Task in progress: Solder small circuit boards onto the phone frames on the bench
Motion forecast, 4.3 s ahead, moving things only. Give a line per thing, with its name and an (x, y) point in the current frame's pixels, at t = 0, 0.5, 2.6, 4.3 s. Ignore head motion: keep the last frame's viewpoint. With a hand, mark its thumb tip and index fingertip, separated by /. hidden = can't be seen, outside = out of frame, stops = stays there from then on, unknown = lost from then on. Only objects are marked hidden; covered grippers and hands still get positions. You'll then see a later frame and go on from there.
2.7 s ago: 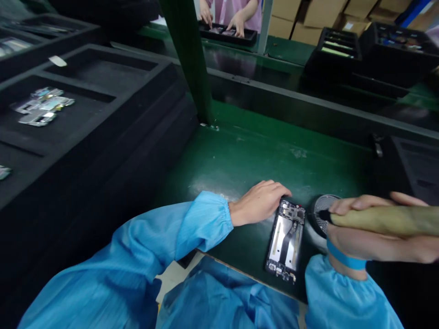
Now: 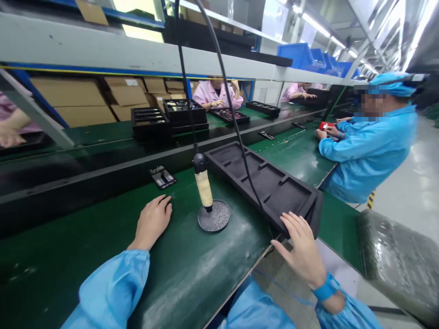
long black foam tray: (262, 183) (344, 174) (258, 170) (269, 184)
left hand: (169, 203)/(170, 197) (170, 203)/(171, 196) (248, 179)/(250, 180) (176, 248)/(184, 241)
right hand: (275, 233)/(280, 216) (362, 235)/(379, 223) unknown

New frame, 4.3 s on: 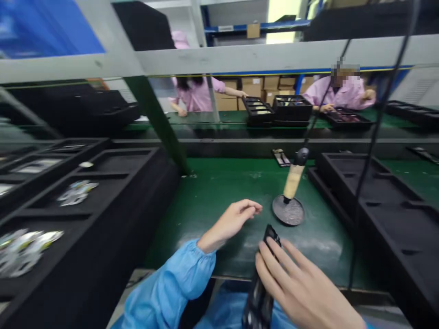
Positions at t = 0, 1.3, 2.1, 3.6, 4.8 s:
phone frame with black flex cable: (263, 279) (244, 229) (242, 224) stops
small circuit board: hidden (22, 246) (220, 207) (247, 208) (248, 207)
left hand: (256, 210)/(261, 210) (182, 218)/(181, 223) (220, 212)/(222, 200) (243, 211)/(249, 206) (244, 213)/(249, 207)
right hand: (259, 266)/(247, 246) (296, 181)/(310, 169) (253, 215)/(250, 205) (253, 227)/(248, 222) (252, 224)/(248, 212)

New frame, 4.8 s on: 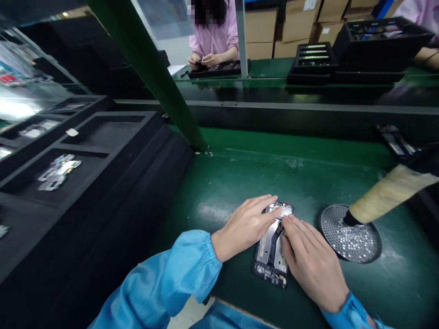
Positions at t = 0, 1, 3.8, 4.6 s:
tape-wrapped electric screwdriver: (396, 187) (396, 187) hidden (389, 222)
phone frame with black flex cable: (274, 244) (275, 246) (294, 264) (294, 264)
small circuit board: (281, 211) (281, 211) (302, 228) (303, 230)
left hand: (275, 220)/(283, 210) (276, 218)/(282, 210) (300, 229)/(298, 217) (300, 227)/(297, 217)

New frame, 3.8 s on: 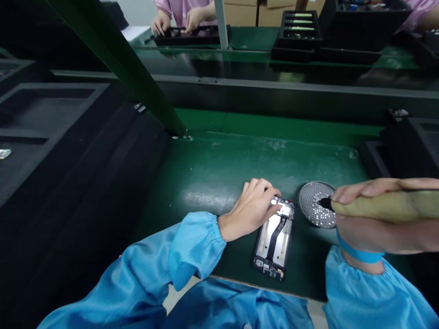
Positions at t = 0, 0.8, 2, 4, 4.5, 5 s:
tape-wrapped electric screwdriver: hidden (354, 194) hidden (378, 211) (323, 207) hidden
left hand: (280, 207)/(279, 197) (280, 206)/(278, 197) (266, 212)/(272, 208) (266, 210)/(271, 209) (267, 211)/(271, 209) (283, 278)/(278, 253)

